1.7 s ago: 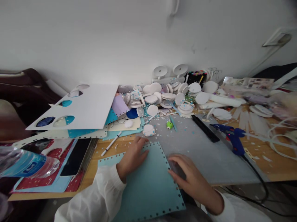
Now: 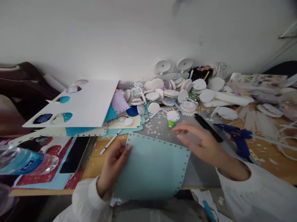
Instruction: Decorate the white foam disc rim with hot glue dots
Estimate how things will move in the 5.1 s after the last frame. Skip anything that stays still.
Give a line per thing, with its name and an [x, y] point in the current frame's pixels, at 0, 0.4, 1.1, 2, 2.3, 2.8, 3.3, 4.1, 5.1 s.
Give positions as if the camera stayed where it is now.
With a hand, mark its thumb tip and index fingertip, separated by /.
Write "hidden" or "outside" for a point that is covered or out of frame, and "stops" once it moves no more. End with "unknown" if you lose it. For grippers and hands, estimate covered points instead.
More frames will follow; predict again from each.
light blue perforated paper sheet: [152, 168] [157, 173] [157, 174] [157, 174] [157, 175] stops
left hand: [132, 147]/[131, 150] [137, 153]/[137, 147] [145, 148]/[148, 148] [144, 150]/[147, 148] [148, 156]/[151, 146] [156, 164]/[154, 148] [153, 166]/[153, 148] [151, 167]/[151, 148] [151, 166]/[151, 147]
right hand: [180, 136]/[175, 130] [168, 147]/[166, 149] [165, 149]/[160, 149] [166, 153]/[160, 151] [166, 154]/[161, 152] [166, 154]/[159, 151] [168, 155]/[160, 152] [183, 160]/[173, 155] [186, 159]/[178, 155]

